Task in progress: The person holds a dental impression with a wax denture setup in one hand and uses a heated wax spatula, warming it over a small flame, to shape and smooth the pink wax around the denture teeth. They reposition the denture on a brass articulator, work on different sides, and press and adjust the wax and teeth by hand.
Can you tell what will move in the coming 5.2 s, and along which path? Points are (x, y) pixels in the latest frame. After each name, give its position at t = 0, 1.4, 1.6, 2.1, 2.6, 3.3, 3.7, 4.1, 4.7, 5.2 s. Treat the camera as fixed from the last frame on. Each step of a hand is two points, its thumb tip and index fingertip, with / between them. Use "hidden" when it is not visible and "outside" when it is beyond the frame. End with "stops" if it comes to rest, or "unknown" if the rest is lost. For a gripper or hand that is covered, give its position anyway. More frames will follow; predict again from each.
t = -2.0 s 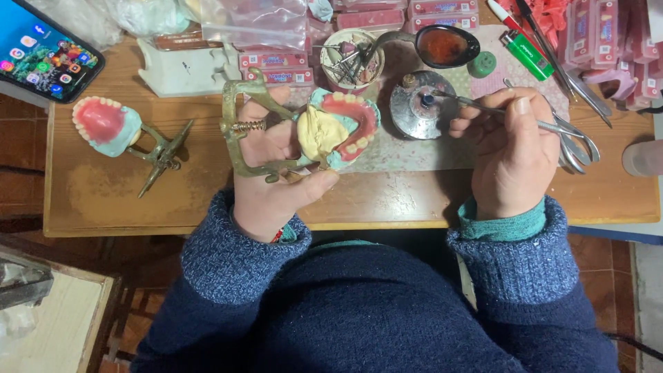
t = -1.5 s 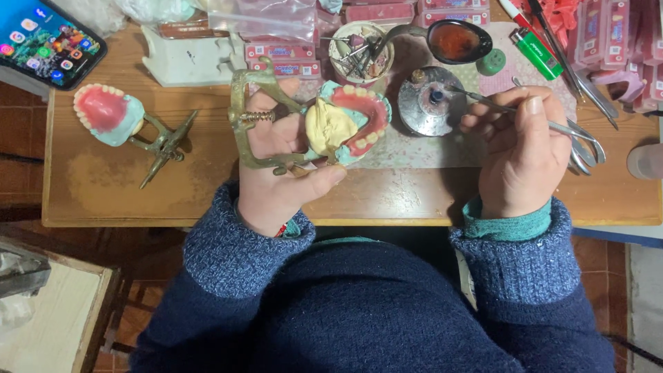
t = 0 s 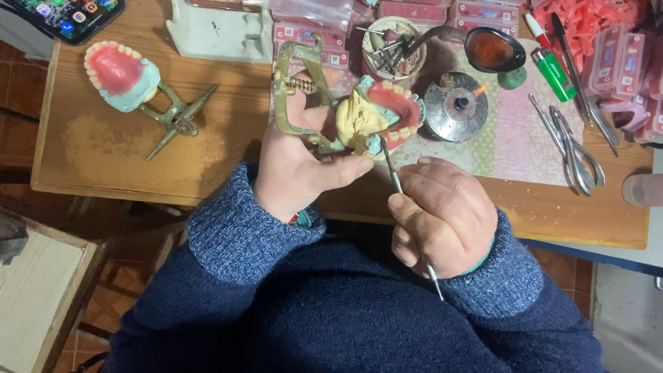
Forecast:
lower wax denture cast on brass articulator: (354, 116) (351, 116) (349, 117) (349, 116) (349, 112) (330, 128) stops
metal wax spatula with round handle: (410, 216) (465, 195) (473, 196) (593, 128) (617, 130) (507, 129) (517, 137) stops
slim double-ended metal carver: (550, 133) (550, 133) (550, 133) (550, 133) (550, 133) (550, 133) (550, 133) (550, 133) (549, 126) (549, 179)
left hand: (367, 164)/(344, 82) (366, 164)/(341, 68) (364, 165)/(336, 66) (360, 156)/(330, 57) (345, 143)/(333, 56) (339, 169)/(340, 129) (312, 157)/(314, 79) (296, 121)/(294, 55) (277, 171)/(257, 136) (317, 183)/(314, 151)
right hand: (388, 215)/(399, 197) (480, 190)/(454, 184) (486, 200)/(463, 185) (608, 114)/(588, 112) (633, 124)/(618, 107) (508, 136)/(508, 123) (539, 139)/(545, 134) (567, 159)/(582, 159) (552, 153)/(563, 129) (509, 176)/(525, 173)

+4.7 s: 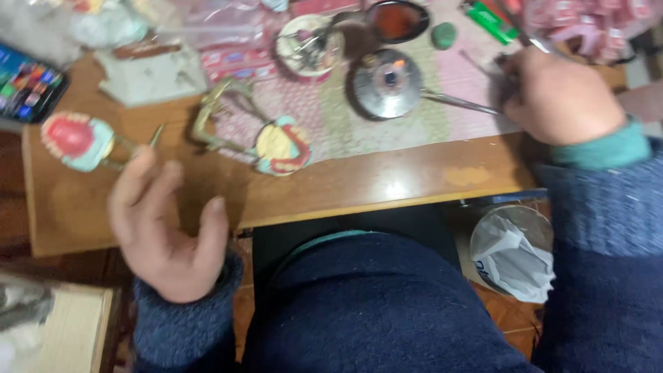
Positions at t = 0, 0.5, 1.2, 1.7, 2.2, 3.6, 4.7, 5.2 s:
lower wax denture cast on brass articulator: (267, 139) (267, 139) (274, 136) (276, 131) (278, 129) (282, 128) (264, 124) (269, 132)
slim double-ended metal carver: (492, 73) (475, 134) (385, 127) (328, 118) (330, 118) (341, 143) (366, 136) (389, 140)
left hand: (213, 199)/(174, 175) (258, 199)/(239, 172) (292, 173)/(272, 158) (295, 170)/(272, 153) (294, 168)/(272, 152) (288, 171)/(266, 158) (280, 166)/(276, 153) (274, 176)/(270, 177)
right hand: (513, 98)/(516, 69) (452, 139)/(465, 131) (348, 149)/(355, 135) (309, 142)/(321, 134) (307, 147)/(318, 140) (295, 166)/(302, 160) (339, 136)/(347, 133) (366, 137)/(383, 135)

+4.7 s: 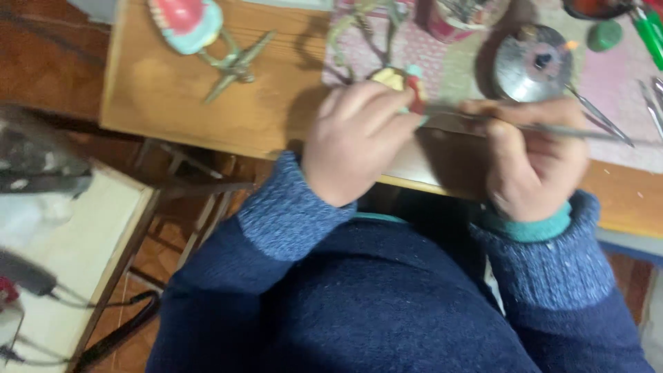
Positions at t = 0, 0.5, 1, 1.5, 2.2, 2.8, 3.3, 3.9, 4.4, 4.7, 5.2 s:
lower wax denture cast on brass articulator: (388, 78) (388, 88) (388, 88) (388, 88) (388, 88) (388, 88) (388, 88) (388, 88) (403, 91) stops
metal wax spatula with round handle: (604, 120) (604, 120) (604, 120) (604, 120) (609, 126) (607, 149) (630, 128) (612, 140) stops
slim double-ended metal carver: (549, 128) (553, 143) (569, 149) (621, 136) outside outside outside (661, 112) (659, 149) (539, 99) (541, 93)
left hand: (409, 127)/(412, 111) (404, 135)/(400, 135) (401, 137)/(400, 127) (280, 81)/(272, 82) (272, 87)/(269, 80) (378, 112)/(388, 101) (414, 139)/(420, 124) (420, 140)/(424, 119) (421, 140)/(421, 121) stops
right hand: (505, 118)/(514, 119) (521, 131)/(540, 136) (531, 133)/(550, 138) (652, 161)/(641, 156) (619, 147)/(622, 155) (584, 149)/(593, 137) (621, 146)/(620, 145) outside (579, 152)/(586, 147) (464, 122)/(477, 112) (465, 114)/(483, 103)

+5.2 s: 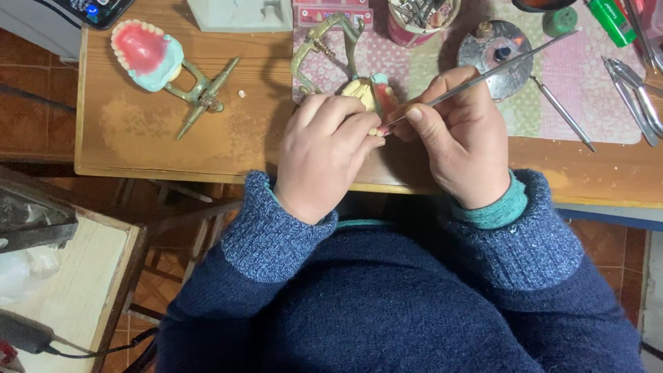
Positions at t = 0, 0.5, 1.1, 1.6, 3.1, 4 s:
lower wax denture cast on brass articulator: (357, 90) (356, 89) (357, 91) (351, 92) (355, 97) (374, 110)
metal wax spatula with round handle: (565, 115) (565, 115) (565, 115) (565, 115) hidden (558, 95)
slim double-ended metal carver: (477, 80) (448, 62) (447, 105) hidden (590, 96) (590, 96)
left hand: (380, 140)/(375, 119) (379, 137)/(373, 118) (376, 141)/(370, 120) (380, 140)/(376, 127) (325, 141)/(319, 117) (384, 151)/(376, 125)
right hand: (415, 108)/(430, 95) (402, 96)/(417, 86) (400, 123)/(409, 119) (601, 114)/(597, 101) (616, 120)/(601, 111) (557, 83)/(534, 69)

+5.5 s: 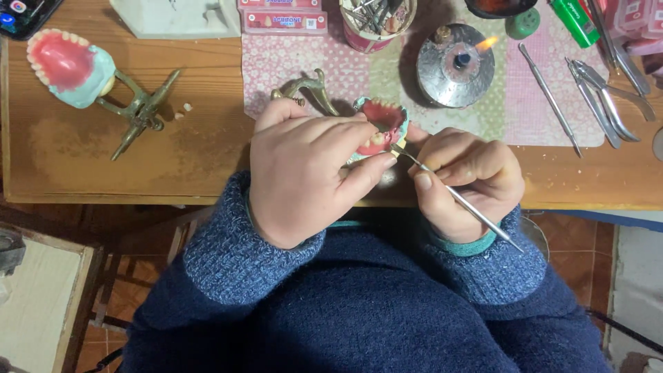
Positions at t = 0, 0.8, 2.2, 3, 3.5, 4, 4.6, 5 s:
lower wax denture cast on brass articulator: (365, 119) (371, 120) (375, 122) (376, 123) (372, 129) stops
metal wax spatula with round handle: (461, 200) (441, 203) (439, 204) (440, 203) (506, 187) (455, 152) (612, 128) (589, 32)
left hand: (389, 158)/(367, 135) (392, 159)/(373, 141) (395, 156)/(376, 138) (396, 162)/(376, 139) (393, 165)/(372, 148) (395, 170)/(372, 159) (390, 167)/(370, 158) (384, 168)/(370, 133)
right hand: (420, 171)/(451, 173) (407, 174)/(439, 181) (408, 172)/(436, 180) (410, 171)/(436, 181) (452, 177)/(465, 155) (403, 161)/(447, 151) (529, 82)/(587, 96) outside

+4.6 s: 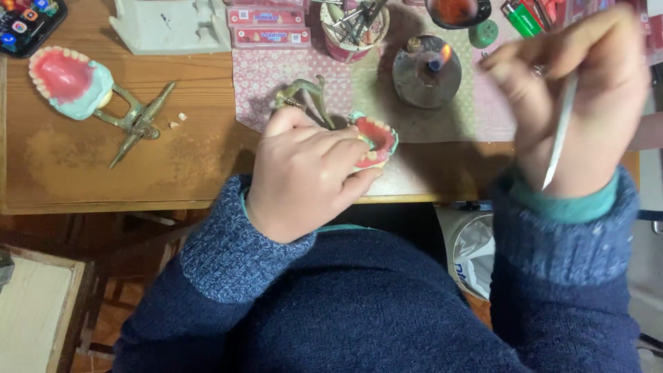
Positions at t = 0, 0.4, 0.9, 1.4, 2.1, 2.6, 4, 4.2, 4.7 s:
lower wax denture cast on brass articulator: (356, 133) (350, 129) (350, 127) (352, 125) (353, 126) (359, 125) (355, 117) stops
metal wax spatula with round handle: (562, 119) (533, 43) (533, 27) (521, 98) (486, 122) (486, 111) stops
translucent plastic bottle with metal nozzle: (648, 133) (648, 133) (648, 133) (648, 133) (648, 133) (644, 138) (412, 165) (492, 156) (660, 139)
left hand: (376, 164)/(357, 157) (370, 165)/(356, 133) (369, 163)/(347, 128) (375, 173)/(356, 115) (360, 160)/(348, 110) (363, 157)/(359, 125) (347, 148)/(363, 114) (354, 152)/(363, 109) (354, 156)/(364, 114)
right hand: (491, 83)/(538, 92) outside/(539, 3) outside (541, 112)/(551, 85) (519, 137)/(534, 135) (627, 148)/outside (405, 189)/(434, 148) (500, 181)/(535, 136) outside

